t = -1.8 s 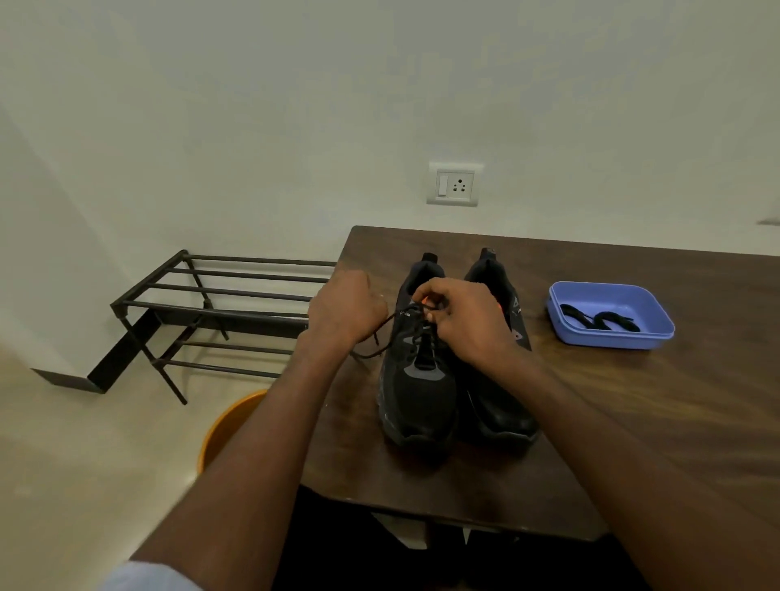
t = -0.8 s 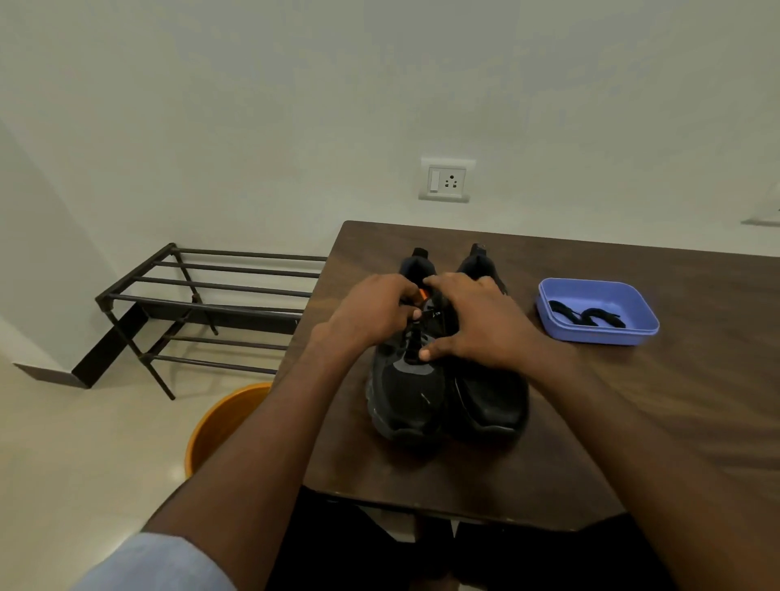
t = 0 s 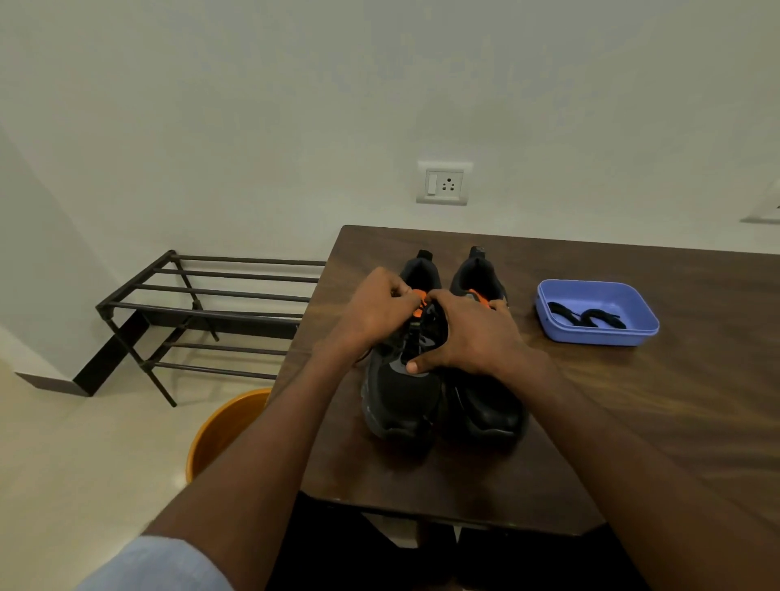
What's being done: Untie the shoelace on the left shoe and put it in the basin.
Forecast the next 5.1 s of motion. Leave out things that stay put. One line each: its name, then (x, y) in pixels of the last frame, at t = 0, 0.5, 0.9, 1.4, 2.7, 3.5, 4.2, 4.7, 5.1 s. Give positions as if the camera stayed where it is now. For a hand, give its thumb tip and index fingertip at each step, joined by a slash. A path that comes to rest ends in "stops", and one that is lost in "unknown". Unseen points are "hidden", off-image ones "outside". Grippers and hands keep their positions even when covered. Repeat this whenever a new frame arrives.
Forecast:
black shoelace: (413, 317) (410, 320) (395, 308) (392, 307) (371, 323) (404, 320) (415, 311) (420, 307) (410, 320)
left hand: (421, 292)/(415, 312) (424, 302)/(412, 294) (402, 261)/(402, 267) (383, 250)/(386, 247) (382, 286)/(384, 298) (404, 336)/(403, 293) (406, 336)/(398, 291) stops
right hand: (405, 362)/(426, 295) (404, 362)/(423, 288) (404, 361)/(423, 284) (403, 361)/(422, 286) (403, 360)/(421, 285) (414, 304)/(402, 294) (440, 288)/(431, 285) (454, 279)/(444, 279) (416, 306)/(409, 306)

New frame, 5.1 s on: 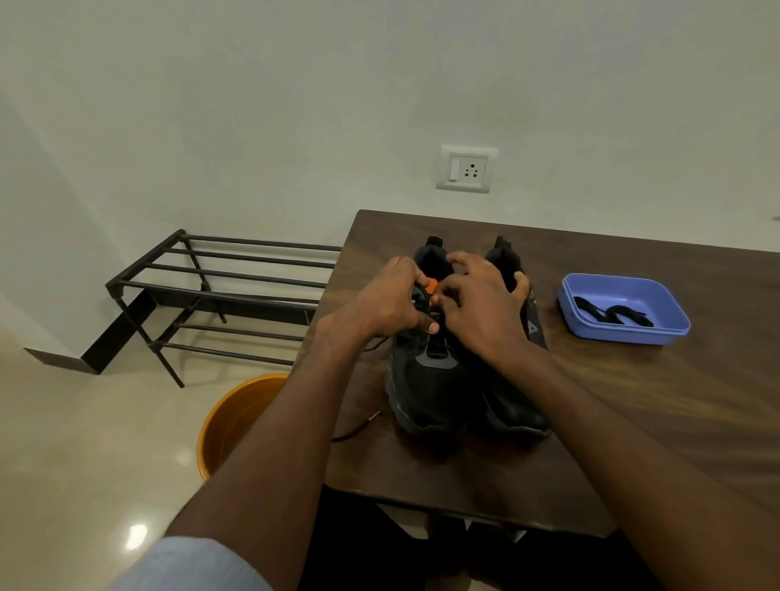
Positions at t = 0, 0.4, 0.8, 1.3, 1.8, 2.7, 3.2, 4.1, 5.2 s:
black shoelace: (435, 311) (453, 302) (448, 304) (444, 304) (446, 325) (439, 318) (438, 315) (436, 299) (411, 290)
left hand: (437, 328)/(426, 282) (433, 326)/(426, 283) (435, 330)/(428, 288) (434, 335)/(422, 294) (434, 317)/(438, 320) (444, 299)/(440, 303) (443, 292)/(424, 310) (429, 249)/(432, 263) (384, 210)/(388, 220)
right hand: (441, 297)/(434, 296) (497, 276)/(502, 249) (468, 286)/(450, 256) (458, 278)/(453, 253) (476, 345)/(503, 359) (433, 374)/(445, 279) (431, 367)/(450, 276) (426, 364)/(445, 275) (425, 363)/(447, 272)

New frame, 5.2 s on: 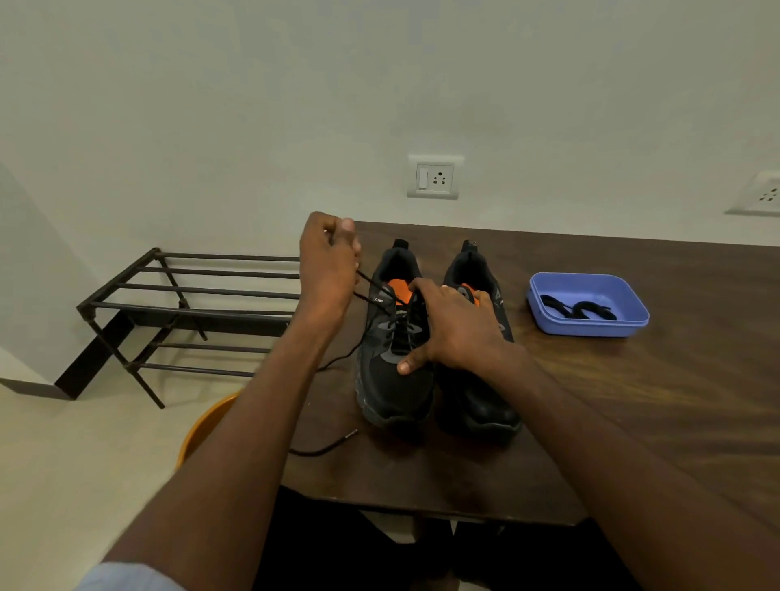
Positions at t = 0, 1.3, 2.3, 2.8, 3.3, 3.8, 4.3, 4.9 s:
black shoelace: (378, 296) (356, 325) (417, 304) (421, 308) (427, 304) (422, 304) (433, 306) (436, 310)
left hand: (347, 220)/(351, 229) (372, 288)/(367, 291) (392, 337)/(388, 288) (395, 337)/(390, 288) (396, 341)/(391, 288) (396, 339)/(392, 288) (401, 340)/(398, 289) (400, 318)/(396, 301)
right hand: (395, 367)/(414, 277) (402, 311)/(393, 292) (443, 295)/(441, 281) (460, 287)/(458, 265) (485, 264)/(474, 263) (447, 282)/(436, 281) (461, 293)/(455, 277) (479, 284)/(489, 269)

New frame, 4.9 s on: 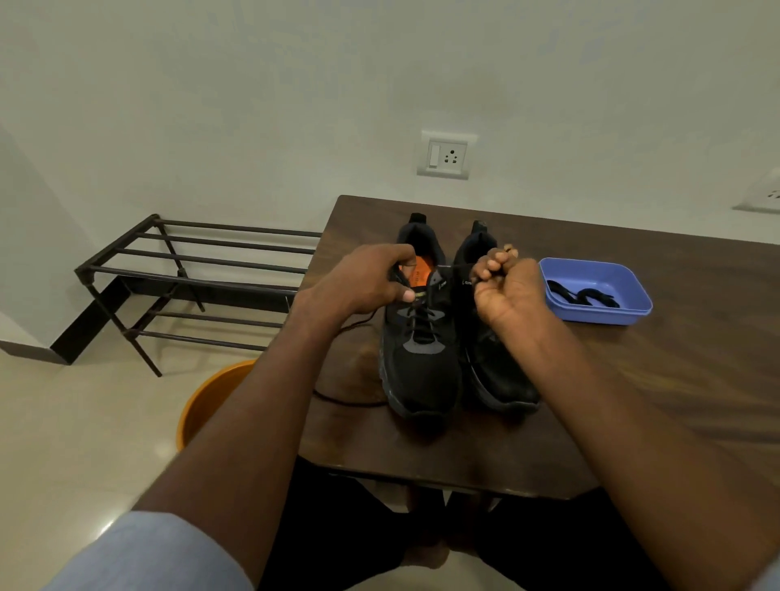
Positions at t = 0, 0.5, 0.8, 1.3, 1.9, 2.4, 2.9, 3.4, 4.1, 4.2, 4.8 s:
black shoelace: (446, 289) (428, 314) (430, 298) (424, 297) (416, 294) (388, 280) (395, 269) (416, 298) (379, 280) (405, 287) (413, 292)
left hand: (410, 295)/(407, 278) (426, 296)/(422, 300) (416, 285)/(419, 288) (420, 281)/(417, 285) (415, 283)/(414, 285) (389, 245)/(399, 252) (391, 208)/(405, 223) (408, 282)/(410, 283) (359, 233)/(369, 241) (411, 251)/(407, 258) (403, 262)/(412, 268)
right hand: (490, 265)/(502, 250) (455, 329)/(473, 333) (425, 355)/(427, 264) (414, 351)/(428, 261) (426, 328)/(439, 246) (411, 346)/(425, 260) stops

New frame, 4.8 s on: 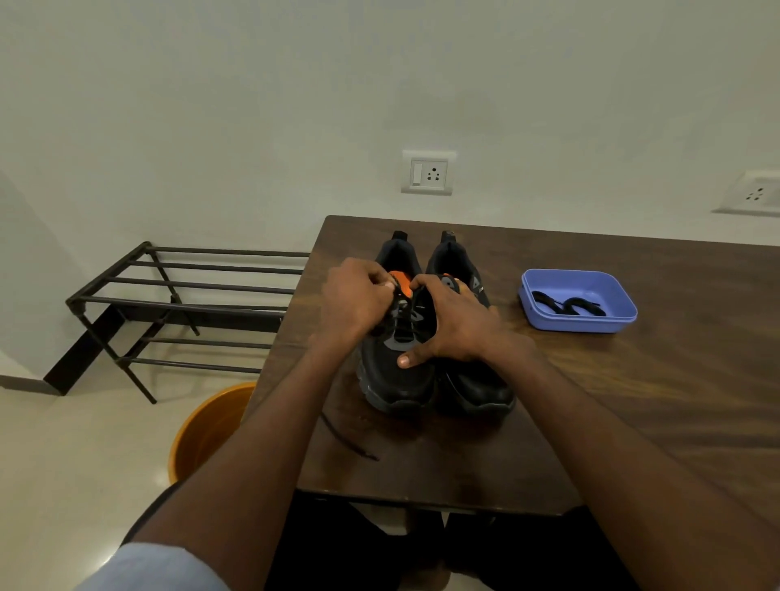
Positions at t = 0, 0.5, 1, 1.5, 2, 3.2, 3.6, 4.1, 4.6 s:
black shoelace: (396, 310) (353, 322) (388, 320) (395, 322) (394, 317) (420, 303) (420, 311) (428, 313) (404, 324)
left hand: (385, 281)/(394, 286) (370, 287)/(358, 310) (377, 324)/(390, 263) (393, 342)/(393, 283) (395, 343)/(390, 278) (394, 343)/(385, 275) (396, 343)/(387, 277) (393, 338)/(399, 303) (399, 308)/(399, 312)
right hand: (399, 362)/(412, 280) (393, 333)/(403, 278) (400, 307)/(396, 302) (405, 309)/(403, 281) (403, 313)/(395, 287) (470, 270)/(456, 272) (453, 276)/(450, 271) (479, 266)/(467, 267) (409, 347)/(419, 288)

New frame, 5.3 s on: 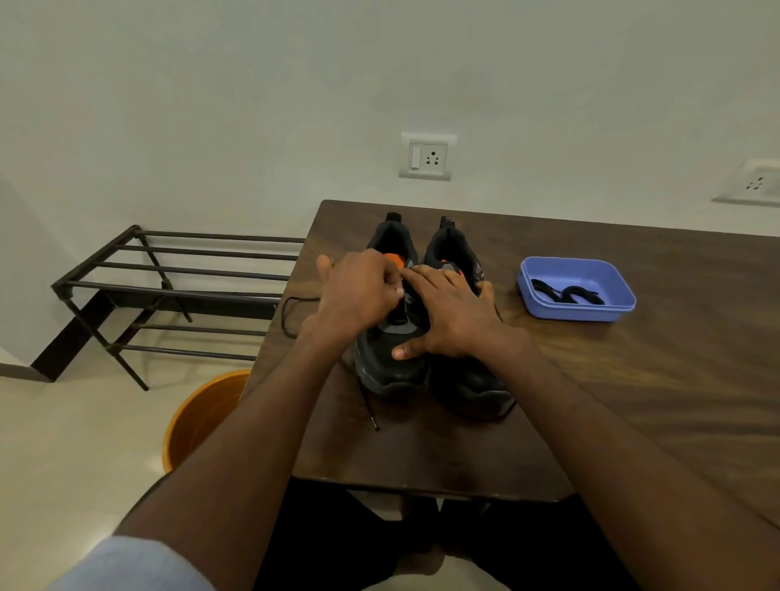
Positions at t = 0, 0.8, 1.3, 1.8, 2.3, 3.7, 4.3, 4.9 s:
black shoelace: (402, 305) (405, 302) (394, 284) (393, 301) (352, 306) (358, 353) (357, 350) (352, 347)
left hand: (395, 282)/(393, 293) (402, 282)/(399, 269) (379, 245)/(387, 254) (393, 289)/(397, 291) (360, 268)/(366, 289) (387, 337)/(389, 267) stops
right hand: (393, 352)/(403, 263) (393, 350)/(404, 263) (393, 349)/(403, 262) (391, 349)/(403, 262) (388, 343)/(399, 267) (406, 298)/(401, 277) (413, 298)/(407, 270) (395, 303)/(390, 287)

